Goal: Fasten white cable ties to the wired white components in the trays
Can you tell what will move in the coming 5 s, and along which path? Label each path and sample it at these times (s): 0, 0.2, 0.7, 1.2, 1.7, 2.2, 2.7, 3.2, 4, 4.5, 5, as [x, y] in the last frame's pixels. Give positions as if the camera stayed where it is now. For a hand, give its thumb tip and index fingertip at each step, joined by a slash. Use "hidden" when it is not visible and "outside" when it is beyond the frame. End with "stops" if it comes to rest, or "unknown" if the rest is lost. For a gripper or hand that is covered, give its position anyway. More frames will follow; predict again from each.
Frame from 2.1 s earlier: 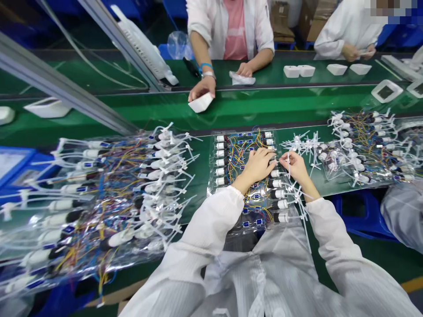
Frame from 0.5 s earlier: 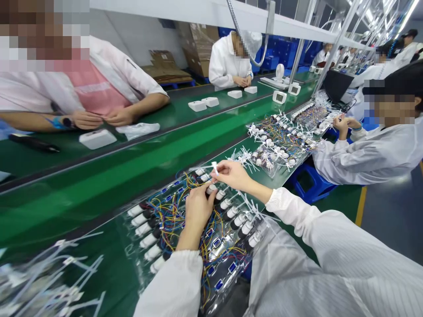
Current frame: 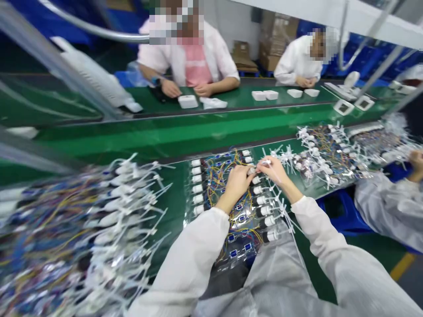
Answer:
white cross-shaped cable tie: hidden hidden hidden hidden hidden hidden hidden hidden [274, 161] [281, 145] [291, 164]
left hand: [252, 174]/[253, 168] [253, 173]/[255, 168] [254, 172]/[255, 167] [254, 171]/[254, 167] [255, 170]/[254, 167] [255, 171]/[255, 167] [254, 172]/[254, 168] [245, 162]/[250, 160] [249, 167]/[252, 166] [248, 167]/[250, 161] [249, 168]/[251, 162]
right hand: [251, 165]/[259, 166] [252, 164]/[258, 165] [251, 168]/[258, 167] [252, 167]/[259, 167] [251, 169]/[257, 169] [251, 170]/[257, 168] [251, 170]/[256, 169] [267, 172]/[268, 167] [271, 168]/[275, 168] [277, 152]/[278, 154] [290, 163]/[297, 164]

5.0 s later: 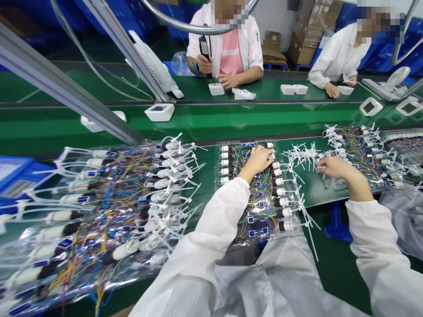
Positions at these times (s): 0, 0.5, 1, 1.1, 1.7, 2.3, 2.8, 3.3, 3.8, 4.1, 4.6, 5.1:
white cross-shaped cable tie: [315, 164] [296, 146] [284, 154] [285, 153] [284, 154] [285, 153] [285, 154] [283, 153] [287, 161] hidden hidden hidden
white cross-shaped cable tie: hidden hidden hidden hidden hidden hidden hidden hidden [312, 154] [311, 161] [314, 156] [311, 181]
left hand: [272, 160]/[274, 155] [273, 160]/[274, 155] [274, 159]/[275, 154] [274, 159]/[275, 155] [274, 158]/[275, 154] [276, 159]/[275, 155] [275, 160]/[275, 156] [275, 159]/[275, 156] [275, 162]/[276, 154] [270, 156]/[271, 156] [267, 154]/[270, 150] [266, 154]/[268, 149]
right hand: [315, 162]/[323, 163] [284, 147]/[288, 147] [275, 154]/[276, 154] [275, 154]/[276, 155] [274, 155]/[276, 155] [274, 154]/[276, 155] [277, 155]/[277, 156] [277, 157]/[276, 157] [311, 158]/[313, 158] [310, 167]/[315, 172] [314, 160]/[316, 164] [318, 183]/[319, 187]

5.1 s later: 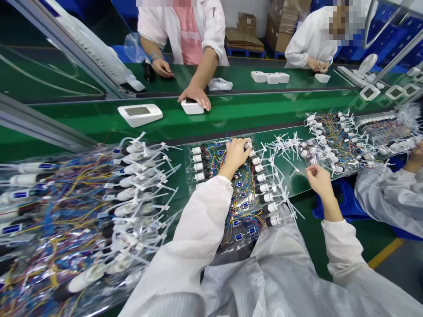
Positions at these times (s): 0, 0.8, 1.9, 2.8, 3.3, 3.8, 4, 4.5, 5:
white cross-shaped cable tie: [295, 170] [302, 154] [261, 137] [259, 141] [259, 140] [259, 139] [259, 139] [263, 144] [263, 144]
white cross-shaped cable tie: hidden hidden hidden hidden hidden hidden hidden [292, 146] [294, 155]
right hand: [302, 171]/[303, 174] [294, 161]/[297, 161] [249, 139]/[256, 138] [248, 141]/[254, 141] [248, 142]/[254, 141] [245, 141]/[254, 141] [245, 140]/[253, 139] [291, 152]/[292, 151] [295, 163]/[297, 165]

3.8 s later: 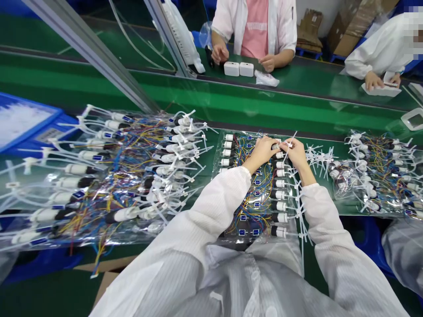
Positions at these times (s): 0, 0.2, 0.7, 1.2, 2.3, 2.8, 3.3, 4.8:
white cross-shaped cable tie: hidden hidden [324, 163] [323, 173] [314, 181] [310, 185] [342, 173] [293, 135]
left hand: [278, 149]/[281, 145] [279, 149]/[280, 144] [286, 148]/[282, 143] [281, 143]/[279, 138] [279, 144]/[280, 140] [276, 143]/[277, 136] [279, 143]/[284, 142] [281, 142]/[279, 138]
right hand: [276, 143]/[284, 145] [276, 141]/[284, 143] [321, 168]/[322, 168] [321, 182]/[323, 185] [319, 191]/[318, 190] [307, 190]/[309, 197] [331, 174]/[335, 176] [282, 132]/[288, 136]

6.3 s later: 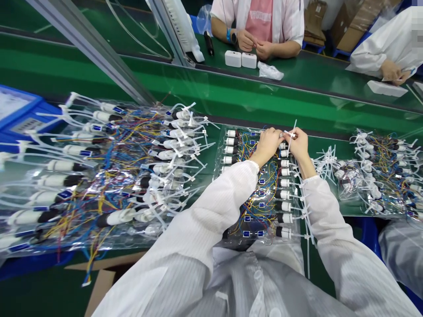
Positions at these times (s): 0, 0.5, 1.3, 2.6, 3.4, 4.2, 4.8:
left hand: [282, 137]/[282, 136] [281, 138]/[282, 135] [281, 137]/[283, 135] [280, 139]/[283, 135] [280, 139]/[282, 138] [287, 142]/[284, 141] [243, 240]/[251, 237]
right hand: [279, 132]/[289, 136] [281, 131]/[288, 136] [279, 132]/[287, 136] [282, 132]/[288, 134] [285, 135]/[291, 132] [320, 178]/[326, 188] [332, 185]/[331, 181]

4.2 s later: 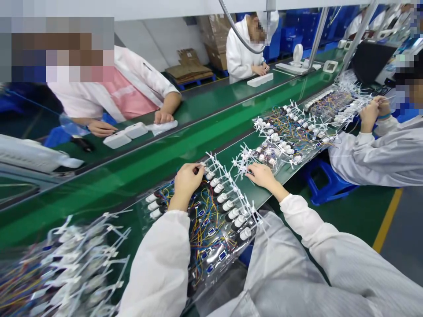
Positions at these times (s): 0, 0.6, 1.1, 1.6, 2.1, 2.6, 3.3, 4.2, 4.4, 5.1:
white cross-shaped cable tie: hidden [258, 164] [249, 166] [256, 167] [253, 167] [254, 180] [195, 261] [203, 270] [202, 274] [206, 269]
wired white cylindrical component: hidden [167, 292] [167, 292] [161, 303] [159, 297] [165, 294] [168, 295] [165, 296] [166, 296] [175, 292]
left hand: [203, 167]/[202, 168] [171, 292]/[183, 281] [181, 304]/[184, 292] [185, 295]/[183, 293] [188, 298]/[183, 284] [197, 280]/[196, 268] [201, 275]/[199, 266] [199, 276]/[199, 267] [198, 276]/[200, 266] [203, 272]/[205, 264]
right hand: [238, 174]/[252, 175] [255, 169]/[255, 166] [250, 170]/[250, 170] [260, 172]/[262, 164] [257, 172]/[258, 169] [254, 182]/[255, 177] [184, 286]/[184, 287] [192, 280]/[198, 278] [193, 280]/[197, 281] [201, 276]/[200, 279]

